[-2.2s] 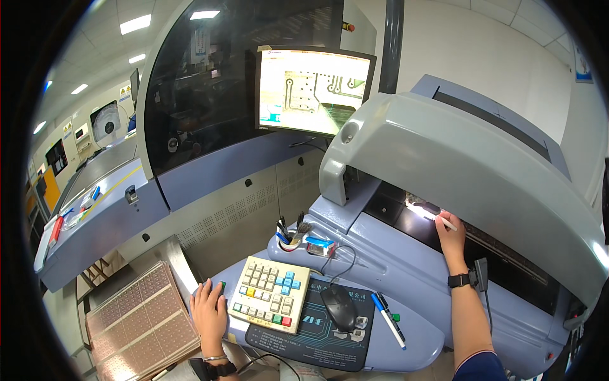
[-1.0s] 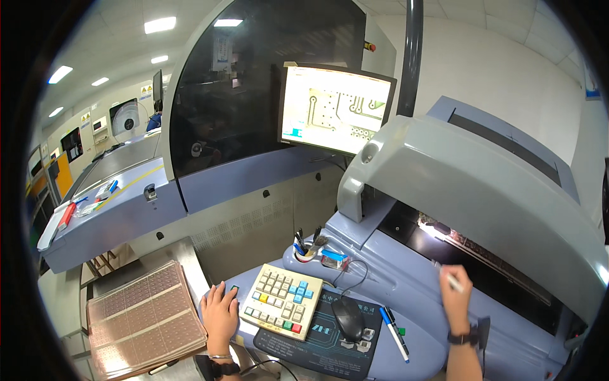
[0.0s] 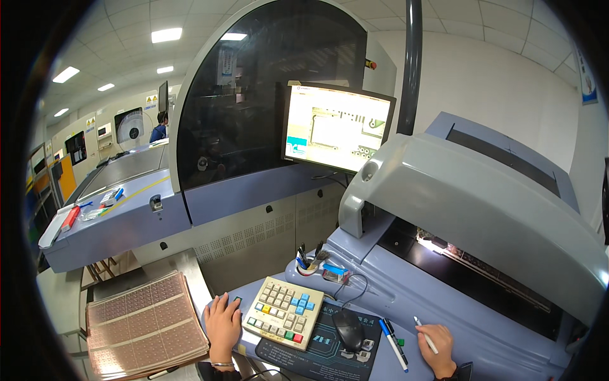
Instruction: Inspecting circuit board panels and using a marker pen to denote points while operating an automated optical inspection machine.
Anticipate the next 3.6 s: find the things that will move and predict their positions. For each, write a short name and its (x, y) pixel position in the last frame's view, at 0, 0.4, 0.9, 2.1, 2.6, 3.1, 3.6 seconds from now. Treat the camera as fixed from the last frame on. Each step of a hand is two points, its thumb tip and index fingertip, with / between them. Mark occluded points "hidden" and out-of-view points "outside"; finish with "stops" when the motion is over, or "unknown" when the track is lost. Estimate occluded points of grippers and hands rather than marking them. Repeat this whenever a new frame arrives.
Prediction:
white pen-style craft knife: (426, 336) (431, 337) (431, 339) (429, 338) (429, 338) (428, 336) (497, 285)
right hand: (420, 335)/(419, 330) (423, 336)/(421, 331) (424, 339)/(420, 334) (420, 339)/(416, 334) (422, 340)/(417, 336) (421, 338)/(417, 333) (485, 287)/(488, 276)

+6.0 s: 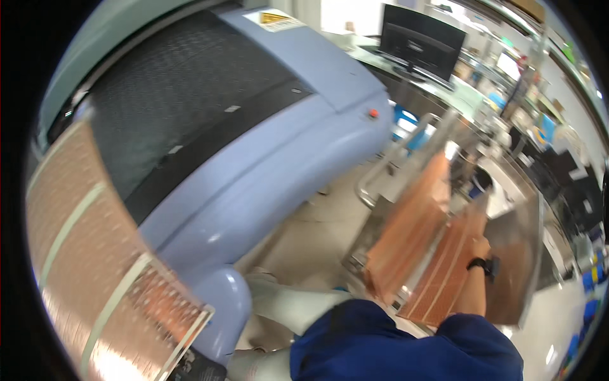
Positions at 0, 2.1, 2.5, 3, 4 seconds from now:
white pen-style craft knife: hidden (256, 85) (213, 125) (158, 248) (169, 274)
copper circuit board panel: (95, 276) (159, 126) (139, 135) stops
left hand: outside/(124, 373) (134, 247)/(122, 229) outside outside outside
right hand: (472, 240)/(477, 237) (244, 88)/(239, 84) (203, 134)/(193, 128) (160, 259)/(146, 263) (173, 281)/(160, 289)

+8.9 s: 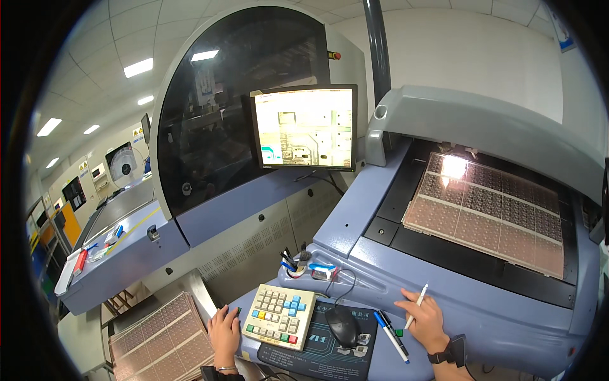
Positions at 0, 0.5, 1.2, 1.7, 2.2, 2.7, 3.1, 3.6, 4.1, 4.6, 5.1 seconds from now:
white pen-style craft knife: (416, 307) (416, 307) (416, 307) (416, 306) (418, 306) (420, 306) (427, 306) (394, 348) (413, 355) (488, 286) (501, 211)

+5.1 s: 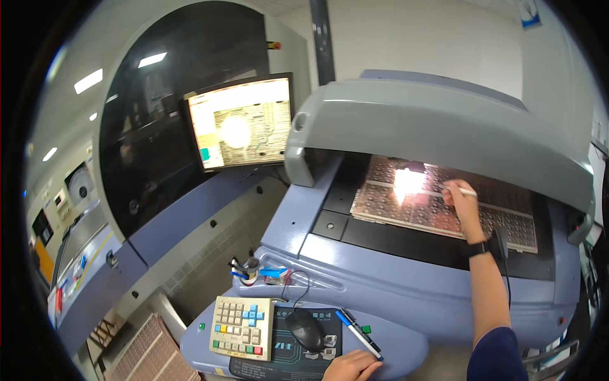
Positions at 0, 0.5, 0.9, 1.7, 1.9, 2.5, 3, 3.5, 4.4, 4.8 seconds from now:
white pen-style craft knife: (461, 190) (435, 173) (431, 177) (436, 175) (435, 175) (438, 175) (439, 174) (438, 175) (437, 176) (443, 189)
right hand: (450, 182)/(445, 185) (426, 169)/(424, 171) (422, 174)/(421, 168) (428, 174)/(429, 174) (428, 174)/(428, 174) (429, 175)/(429, 175) (428, 173)/(428, 175) (428, 173)/(428, 177) (427, 174)/(427, 176) (432, 186)/(432, 189)

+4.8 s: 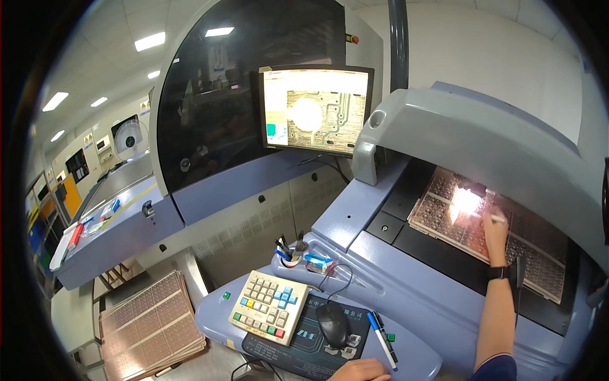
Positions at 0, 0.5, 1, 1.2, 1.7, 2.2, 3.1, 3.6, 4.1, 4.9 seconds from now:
white pen-style craft knife: (495, 218) (471, 281) (439, 327) (432, 328) stops
left hand: (388, 378)/(380, 379) (218, 308)/(222, 308) (228, 302)/(229, 296) stops
right hand: (485, 212)/(485, 216) (464, 277)/(464, 277) (432, 322)/(433, 319) (425, 325)/(426, 322) stops

